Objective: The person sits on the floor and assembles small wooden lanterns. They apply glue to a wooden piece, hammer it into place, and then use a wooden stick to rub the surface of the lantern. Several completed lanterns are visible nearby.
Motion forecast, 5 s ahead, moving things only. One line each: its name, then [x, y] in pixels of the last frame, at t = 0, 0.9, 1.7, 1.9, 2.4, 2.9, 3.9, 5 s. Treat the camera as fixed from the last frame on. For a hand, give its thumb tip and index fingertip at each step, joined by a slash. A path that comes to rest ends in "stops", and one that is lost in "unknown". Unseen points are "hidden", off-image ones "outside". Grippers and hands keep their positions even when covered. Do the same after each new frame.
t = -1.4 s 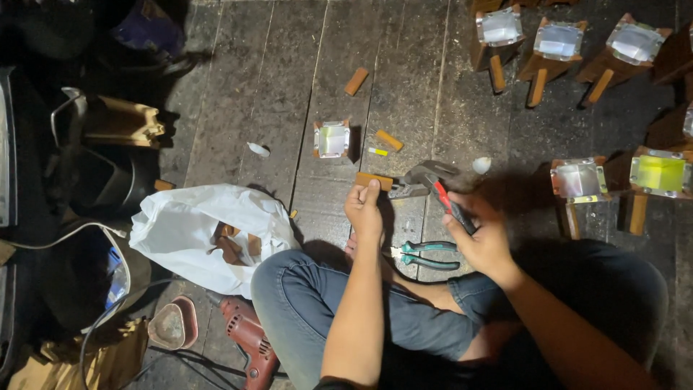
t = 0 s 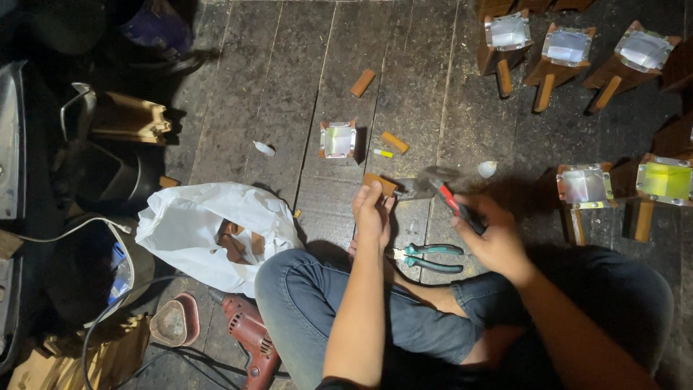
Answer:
claw hammer with red and black handle: [446, 195] [450, 211] [462, 224] stops
small wooden handle piece with metal pin: [380, 184] [369, 199] [295, 265] [291, 267] [308, 319] hidden hidden [515, 123]
left hand: [379, 181]/[376, 187] [354, 199]/[336, 193] [288, 269]/[285, 279] [283, 275]/[277, 281] [293, 361]/[255, 291] unknown
right hand: [450, 220]/[457, 197] [435, 253]/[431, 239] [425, 331]/[457, 294] [447, 357]/[461, 306] [324, 365]/[334, 297] [331, 360]/[323, 321] [538, 169]/[506, 166] [519, 129]/[542, 122]

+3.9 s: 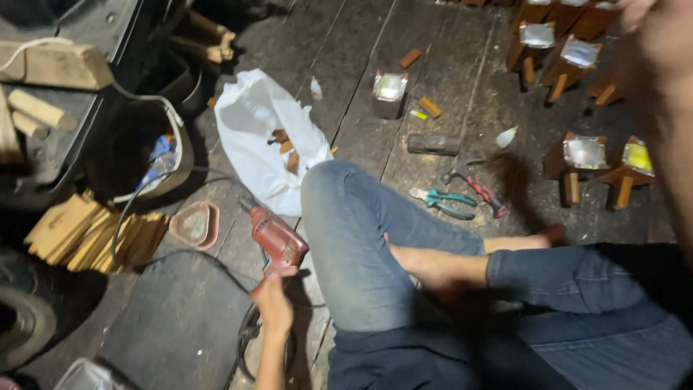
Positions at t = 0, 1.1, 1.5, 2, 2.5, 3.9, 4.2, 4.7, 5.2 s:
small wooden handle piece with metal pin: hidden [566, 31] [562, 87] [539, 105] [531, 106] [504, 121] [490, 128] [501, 123] [507, 129]
small wooden lantern with foil-lined top: [389, 94] [389, 94] [389, 94] [389, 94] [389, 94] [389, 94] [388, 82] [417, 109] [442, 128]
left hand: [274, 276]/[298, 271] [318, 168]/[351, 132] [370, 159]/[396, 116] [417, 146]/[428, 122] [421, 166]/[436, 153] [403, 86]/[396, 82] [404, 86]/[372, 64] [398, 94]/[409, 86] [443, 116]/[411, 103]
right hand: [586, 49]/[555, 61] [569, 35]/[586, 31] [563, 93]/[573, 93] [542, 111]/[550, 106] [535, 110]/[540, 107] [504, 124]/[506, 124] [491, 132]/[493, 132] [502, 126]/[508, 122] [510, 135]/[510, 119]

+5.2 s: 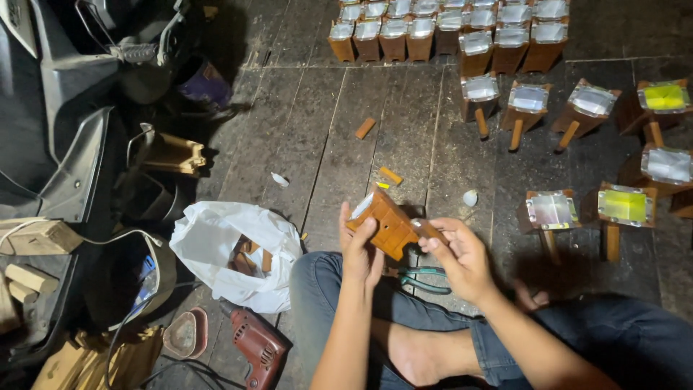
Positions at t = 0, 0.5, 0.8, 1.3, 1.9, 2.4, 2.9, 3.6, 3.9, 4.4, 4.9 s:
small wooden handle piece with metal pin: [431, 233] [415, 246] [418, 252] [418, 254] [441, 243] [442, 243] [440, 245] stops
small wooden lantern with foil-lined top: [383, 223] [368, 233] [365, 246] [368, 252] [351, 210] [344, 216] stops
left hand: [373, 221]/[348, 204] [344, 229]/[339, 205] [345, 242]/[341, 212] [349, 246]/[345, 213] [366, 224]/[341, 217] [403, 242]/[381, 222] [417, 252]/[389, 223] [412, 248]/[396, 227] [406, 248]/[397, 230] [390, 246]/[387, 227] [405, 251]/[396, 241]
right hand: [434, 240]/[433, 221] [412, 251]/[410, 233] [414, 259]/[410, 240] [417, 261]/[409, 249] [435, 249]/[433, 227] [434, 250]/[437, 227] [436, 252]/[437, 232] [436, 254]/[433, 235] stops

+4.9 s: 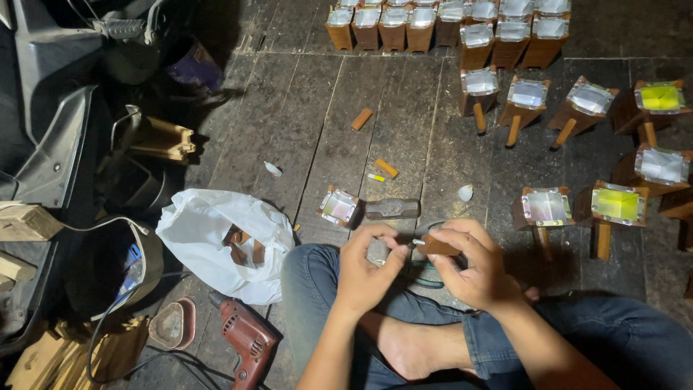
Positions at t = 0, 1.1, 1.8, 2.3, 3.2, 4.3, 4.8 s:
left hand: [404, 246]/[395, 235] [347, 231]/[336, 209] [343, 226]/[337, 222] [333, 227]/[321, 215] [325, 223]/[323, 210] [331, 227]/[322, 216] [329, 228]/[321, 212]

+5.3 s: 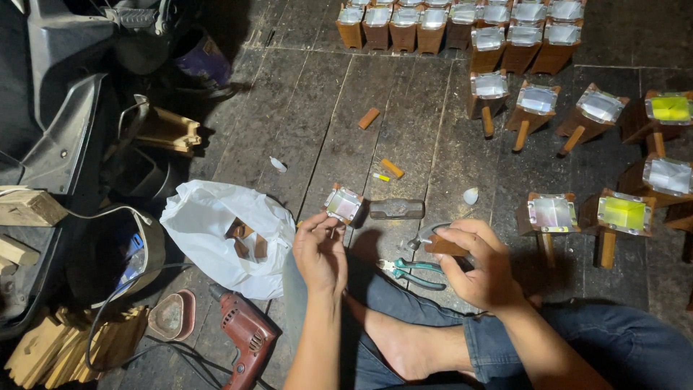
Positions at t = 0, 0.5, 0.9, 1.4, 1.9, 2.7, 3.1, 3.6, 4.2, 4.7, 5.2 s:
left hand: [325, 228]/[324, 217] [328, 233]/[321, 214] [323, 226]/[319, 212] [331, 228]/[317, 210] [322, 225]/[311, 206] [332, 222]/[314, 207] [335, 221]/[310, 202] [318, 220]/[318, 204] [313, 220]/[338, 204] [338, 222]/[334, 210] [353, 212]/[320, 189]

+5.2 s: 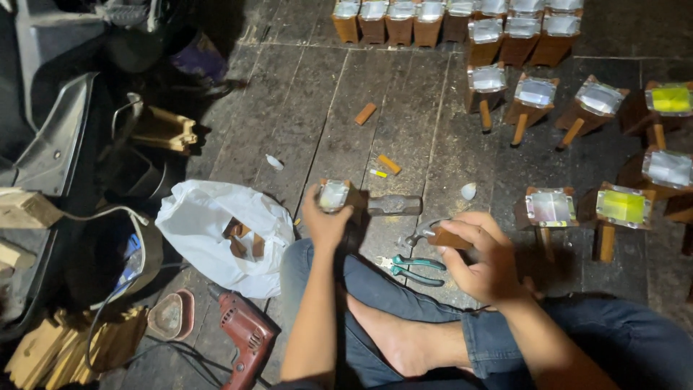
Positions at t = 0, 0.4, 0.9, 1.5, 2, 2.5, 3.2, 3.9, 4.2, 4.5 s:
small wooden handle piece with metal pin: [449, 239] [436, 247] [448, 235] [476, 211] [451, 250] [450, 250] [451, 257] [450, 258] [455, 263] [455, 248]
small wooden lantern with foil-lined top: [340, 200] [377, 220] [411, 210] [428, 221] [416, 216] [401, 237] stops
left hand: [352, 210]/[318, 186] [362, 215]/[343, 192] [339, 217]/[367, 191] [382, 229]/[376, 201] [391, 228]/[387, 210] [364, 233]/[386, 188] [380, 241]/[382, 185] [382, 234]/[381, 190] [388, 234]/[388, 190] [380, 227]/[382, 191]
right hand: [443, 244]/[442, 223] [431, 254]/[427, 231] [440, 240]/[446, 215] [471, 221]/[483, 199] [440, 258]/[448, 231] [446, 258]/[454, 239] [447, 269]/[447, 244] [440, 281]/[442, 243] [443, 269]/[448, 256] [447, 282]/[454, 235]

